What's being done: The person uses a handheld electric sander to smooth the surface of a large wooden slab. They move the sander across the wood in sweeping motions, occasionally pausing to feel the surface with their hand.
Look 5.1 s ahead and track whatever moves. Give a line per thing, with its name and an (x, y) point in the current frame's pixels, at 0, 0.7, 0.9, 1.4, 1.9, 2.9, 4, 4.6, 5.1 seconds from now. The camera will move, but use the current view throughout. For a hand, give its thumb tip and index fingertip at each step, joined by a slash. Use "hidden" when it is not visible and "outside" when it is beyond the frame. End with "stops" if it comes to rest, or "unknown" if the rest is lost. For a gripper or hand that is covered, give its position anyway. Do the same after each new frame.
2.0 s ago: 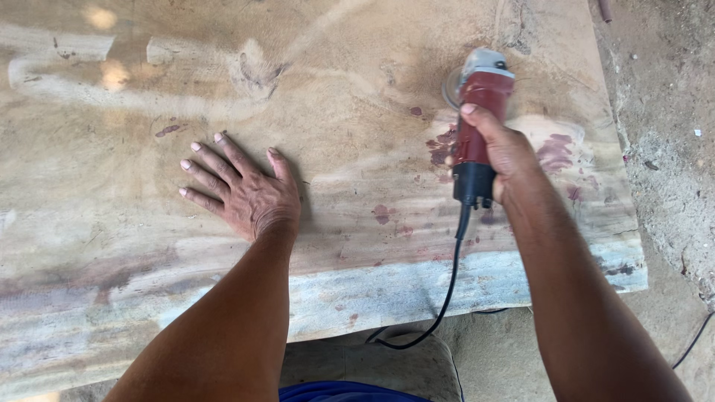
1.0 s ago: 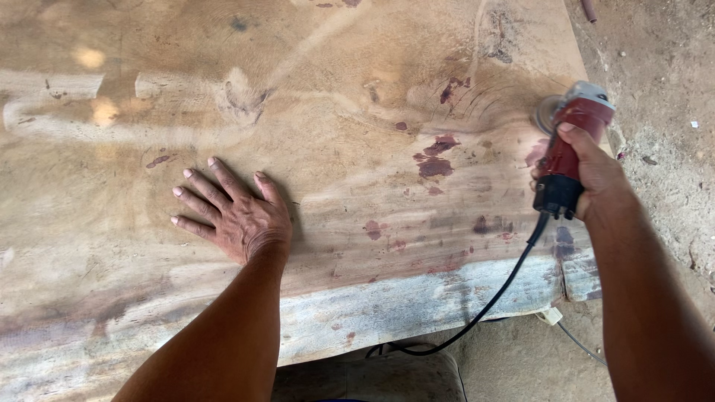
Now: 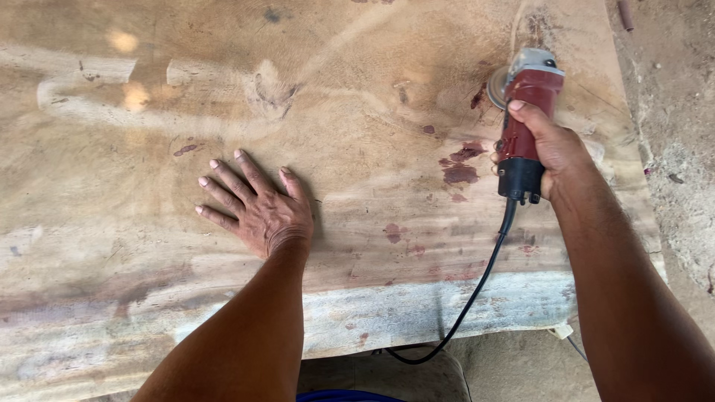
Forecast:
red corded electric sander: (526, 123) (547, 116) (509, 103) (498, 122) (480, 143) (530, 122) (522, 93) (525, 125) (512, 137)
right hand: (511, 106)/(513, 123) (531, 97)/(532, 118) (493, 86)/(498, 104) (482, 108)/(486, 127) (464, 133)/(465, 149) (517, 103)/(515, 120) (508, 73)/(506, 91) (515, 105)/(512, 121) (501, 117)/(495, 134)

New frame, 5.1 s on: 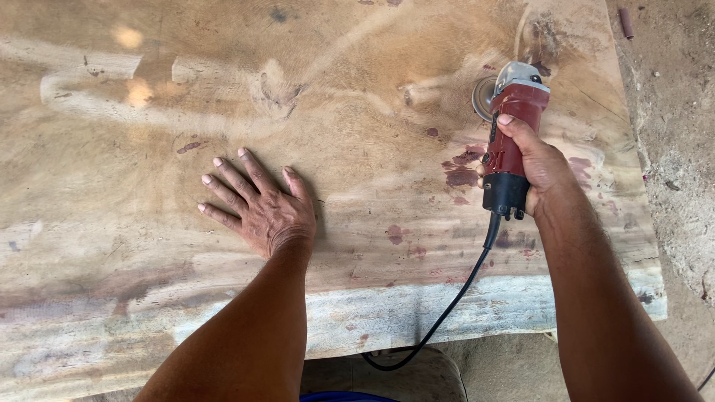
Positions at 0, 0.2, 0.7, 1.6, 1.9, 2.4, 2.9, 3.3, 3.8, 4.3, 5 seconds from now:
red corded electric sander: (513, 138) (510, 142) (519, 150) (593, 114) (582, 102) (555, 93) (596, 103) (577, 90) (587, 95) (566, 92) (533, 88)
right hand: (502, 118)/(495, 136) (499, 124)/(492, 139) (506, 132)/(503, 148) (591, 92)/(585, 108) (579, 78)/(575, 96) (548, 70)/(544, 86) (594, 78)/(591, 98) (573, 64)/(566, 82) (585, 69)/(583, 87) (560, 69)/(555, 83) (523, 69)/(525, 90)

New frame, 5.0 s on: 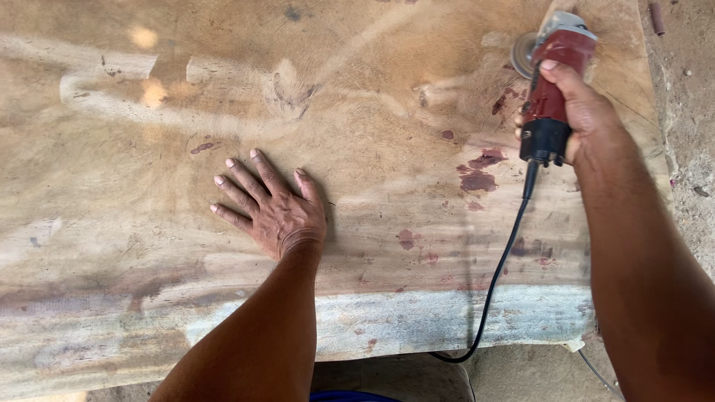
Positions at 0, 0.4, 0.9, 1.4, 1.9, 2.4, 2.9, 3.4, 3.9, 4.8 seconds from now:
red corded electric sander: (554, 87) (596, 98) (576, 92) (521, 91) (552, 110) (510, 163) (492, 182) (499, 176) (423, 177) (435, 177)
right hand: (544, 67)/(545, 89) (596, 70)/(585, 86) (571, 68)/(565, 85) (509, 73)/(505, 94) (547, 88)/(532, 104) (500, 152)/(491, 160) (475, 173)/(476, 183) (483, 161)/(482, 170) (406, 166)/(409, 177) (423, 161)/(418, 174)

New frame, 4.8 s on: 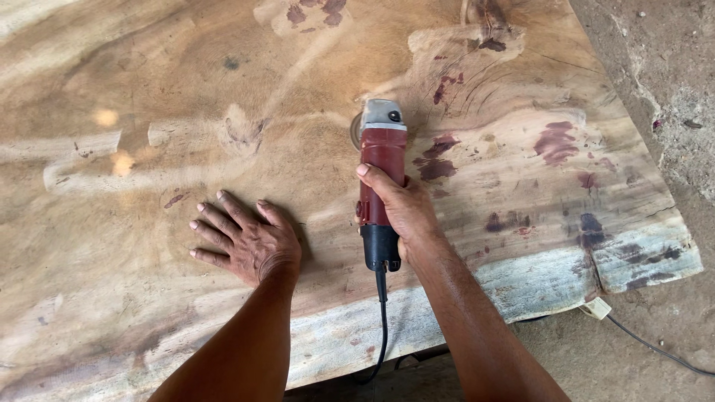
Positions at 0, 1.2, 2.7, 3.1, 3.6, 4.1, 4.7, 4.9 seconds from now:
red corded electric sander: (381, 181) (415, 181) (433, 131) (438, 108) (414, 144) (369, 209) outside outside
left hand: (260, 203)/(217, 193) (258, 204)/(214, 192) (256, 202)/(211, 194) (257, 202)/(212, 192) (251, 199)/(213, 184) (174, 282)/(145, 260) outside outside
right hand: (359, 170)/(369, 181) (397, 167)/(401, 180) (416, 114)/(417, 132) (419, 93)/(426, 115) (396, 136)/(402, 149) (343, 203)/(356, 200) outside outside

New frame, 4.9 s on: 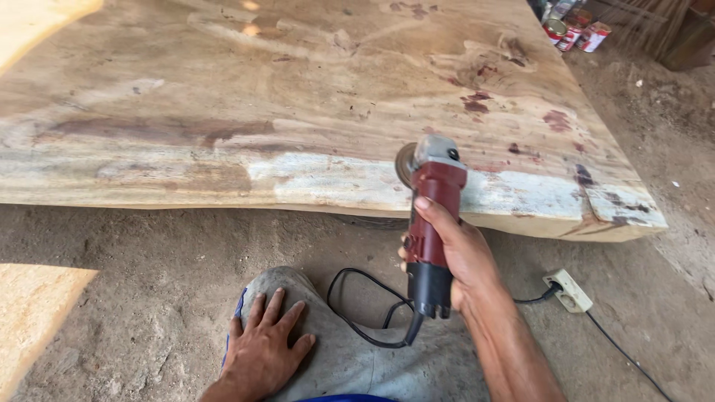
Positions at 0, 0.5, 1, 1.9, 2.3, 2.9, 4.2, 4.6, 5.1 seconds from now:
red corded electric sander: (432, 221) (569, 277) (524, 211) (492, 249) (501, 254) (641, 263) (576, 302) (549, 310) (547, 311)
left hand: (310, 337)/(296, 302) (310, 316)/(298, 289) (518, 339)/(502, 249) (329, 326)/(303, 288) (319, 297)/(302, 270) (316, 290)/(300, 262) (295, 193)/(265, 146) (297, 204)/(265, 154) (289, 204)/(262, 153)
right hand: (422, 201)/(417, 218) (569, 253)/(553, 264) (525, 179)/(508, 188) (494, 230)/(474, 240) (530, 234)/(479, 239) (698, 294)/(611, 267) (608, 286)/(570, 279) (571, 297)/(542, 298) (571, 294)/(544, 297)

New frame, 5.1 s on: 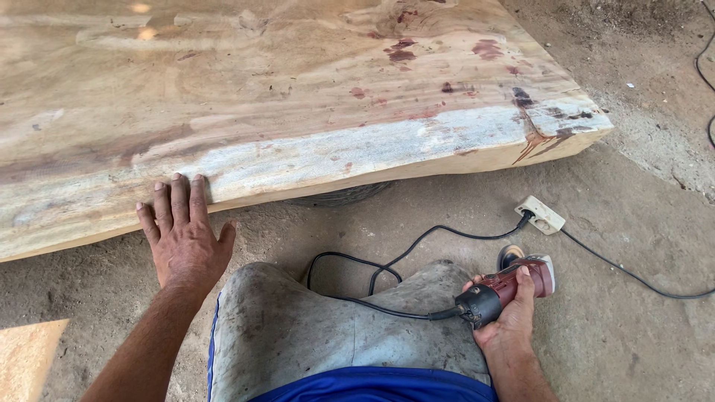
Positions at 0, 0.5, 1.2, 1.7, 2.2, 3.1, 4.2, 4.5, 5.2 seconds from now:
right hand: (524, 265)/(504, 274) (521, 266)/(502, 275) (519, 266)/(498, 276) (520, 264)/(500, 274) (519, 263)/(501, 274) (523, 259)/(499, 272) (505, 261)/(493, 274) stops

